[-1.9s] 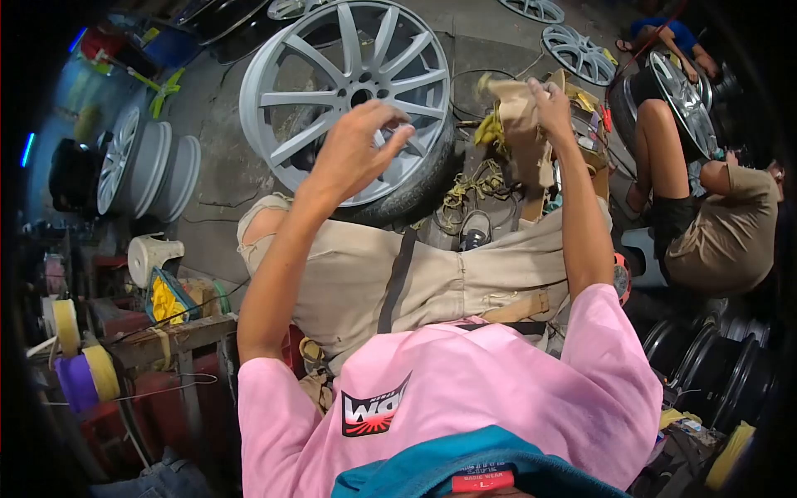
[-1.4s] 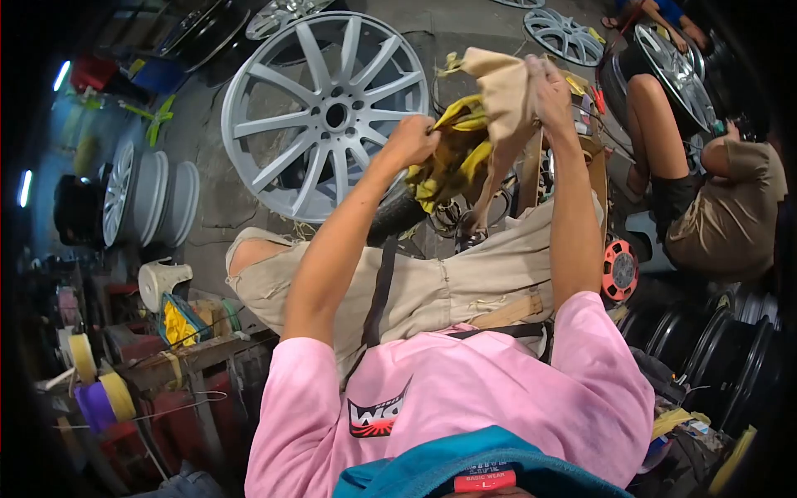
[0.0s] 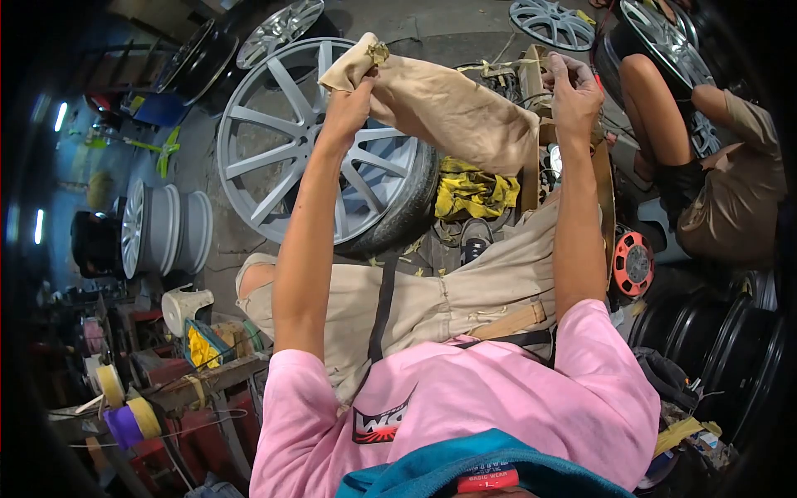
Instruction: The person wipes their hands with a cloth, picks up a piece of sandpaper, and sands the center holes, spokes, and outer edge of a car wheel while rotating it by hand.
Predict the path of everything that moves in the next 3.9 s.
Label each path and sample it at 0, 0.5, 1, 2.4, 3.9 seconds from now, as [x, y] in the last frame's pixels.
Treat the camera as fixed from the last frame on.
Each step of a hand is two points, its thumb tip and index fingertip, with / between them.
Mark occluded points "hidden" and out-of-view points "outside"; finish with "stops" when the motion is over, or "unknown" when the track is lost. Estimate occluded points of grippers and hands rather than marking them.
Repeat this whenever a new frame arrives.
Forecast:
beige wiping cloth: [430, 106] [411, 131] [422, 125] [375, 118] [373, 190]
left hand: [374, 75]/[378, 66] [403, 100]/[403, 83] [389, 98]/[399, 82] [323, 98]/[348, 74] [231, 128]/[219, 124]
right hand: [553, 54]/[550, 59] [489, 66]/[487, 71] [515, 68]/[521, 74] [478, 126]/[477, 119] [375, 243]/[366, 229]

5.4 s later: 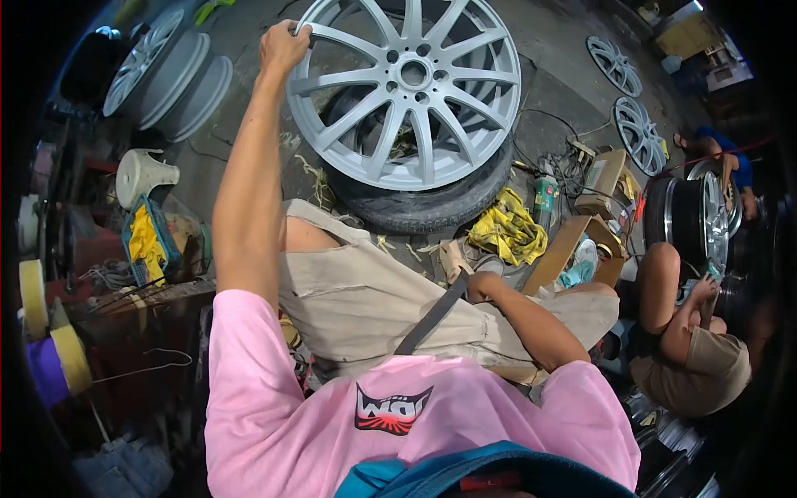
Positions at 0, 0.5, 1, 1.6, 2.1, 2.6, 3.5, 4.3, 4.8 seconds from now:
grey multi-spoke car wheel: [412, 75] [432, 98] [444, 86] [425, 88] [424, 89] [430, 93] [438, 102] stops
beige wiping cloth: [455, 259] [518, 173] [476, 118] [584, 116] [443, 251] [709, 175] [482, 200] [439, 180] [470, 125]
left hand: [307, 22]/[294, 24] [348, 28]/[338, 26] [358, 34]/[353, 28] [329, 18]/[321, 28] [322, 26]/[319, 32] [345, 17]/[333, 31] [359, 29]/[345, 32] [356, 24]/[346, 29] [352, 26]/[339, 34]
right hand: [477, 303]/[480, 294] [553, 131]/[540, 129] [437, 127]/[445, 103] [577, 126]/[580, 121] [447, 263]/[443, 247] [586, 112]/[608, 101] [481, 175]/[487, 167] [417, 183]/[419, 159] [465, 135]/[458, 105]

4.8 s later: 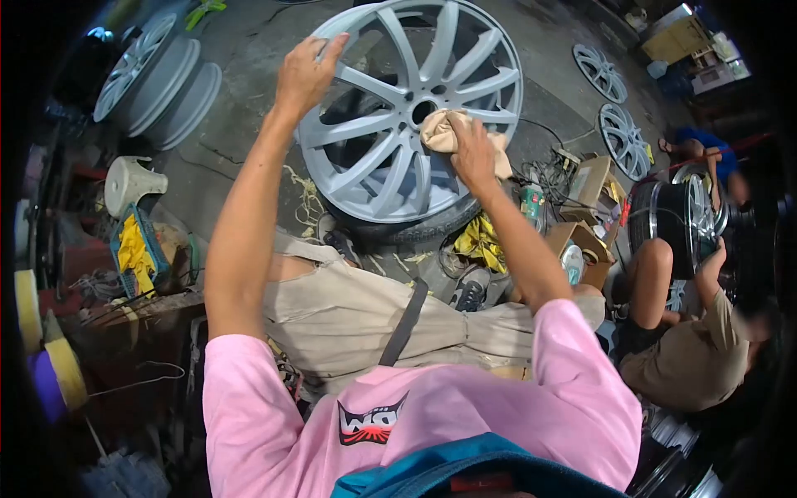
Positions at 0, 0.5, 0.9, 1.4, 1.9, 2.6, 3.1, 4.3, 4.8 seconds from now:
beige wiping cloth: [457, 137] [469, 235] [508, 193] [468, 192] hidden hidden hidden hidden hidden
left hand: [344, 38]/[330, 46] [342, 40]/[328, 47] [338, 36]/[321, 49] [354, 63]/[355, 51] unknown
right hand: [452, 147]/[445, 117] [462, 215]/[475, 208] [537, 178]/[539, 189] [493, 163]/[492, 147] unknown

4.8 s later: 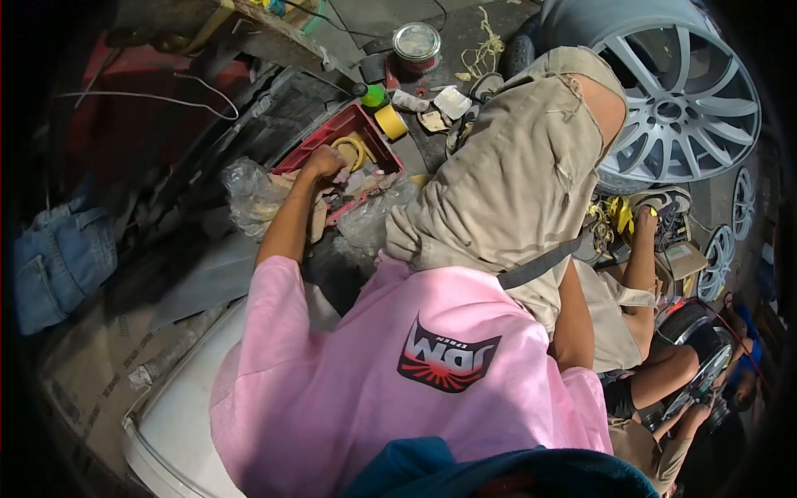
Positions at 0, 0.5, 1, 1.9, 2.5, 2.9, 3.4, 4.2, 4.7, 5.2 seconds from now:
small tan piece of sandpaper: hidden [352, 149] [351, 153] [351, 161] [337, 170] [343, 164] [359, 144] [679, 231] [657, 130] [655, 127]
crumpled tan rag: [311, 209] [349, 208] stops
left hand: [345, 164]/[340, 166] [353, 150]/[356, 153] [359, 167]/[362, 166] [342, 159]/[346, 149] [328, 166]/[329, 162] [336, 159]/[329, 157] [356, 135]/[357, 126] [702, 214]/[709, 210] unknown
right hand: [542, 222]/[543, 216] [542, 219]/[543, 212] [575, 208]/[575, 202] [554, 219]/[553, 209] [552, 217]/[550, 209] [551, 218]/[550, 209] [559, 212]/[557, 204] [682, 234]/[670, 225] [657, 139]/[656, 132] [656, 148]/[655, 137]

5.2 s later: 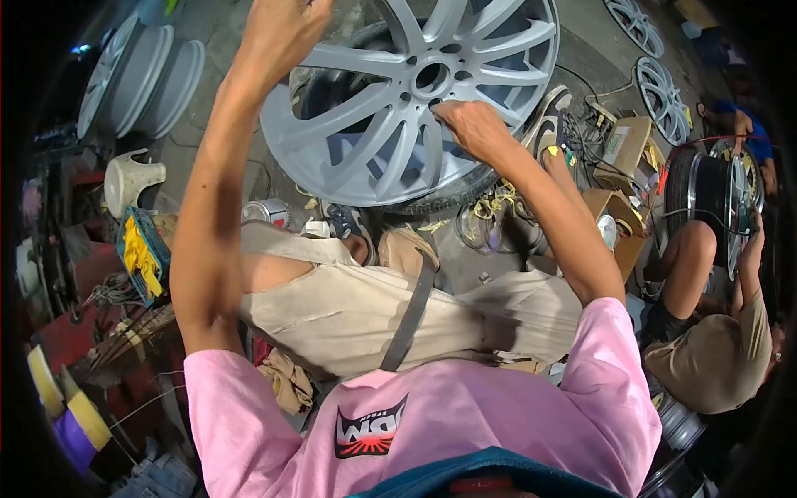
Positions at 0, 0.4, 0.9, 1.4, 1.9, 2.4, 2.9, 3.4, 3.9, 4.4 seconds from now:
small tan piece of sandpaper: [436, 108] [438, 118] [436, 111] [436, 110] [431, 102] [404, 105] [405, 100] [407, 109] [412, 66] [412, 68]
right hand: [456, 125]/[446, 116] [448, 125]/[442, 117] [439, 117]/[435, 114] [450, 115]/[447, 108] [437, 115]/[427, 107] [404, 109]/[397, 120] [412, 96]/[397, 108] [417, 104]/[413, 103] [410, 65]/[398, 78] [419, 83]/[420, 77]

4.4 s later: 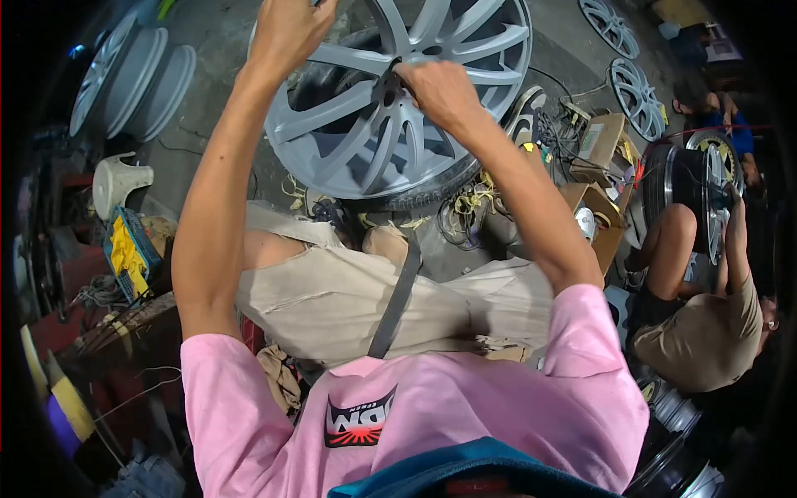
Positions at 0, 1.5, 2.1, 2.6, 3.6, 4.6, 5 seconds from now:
small tan piece of sandpaper: [396, 66] [431, 52] [457, 49] [447, 89] [452, 85] [433, 114] [441, 81]
right hand: [402, 79]/[404, 74] [434, 49]/[422, 55] [460, 50]/[457, 51] [451, 90]/[445, 94] [462, 97]/[455, 88] [442, 109]/[433, 109] [444, 93]/[442, 88]

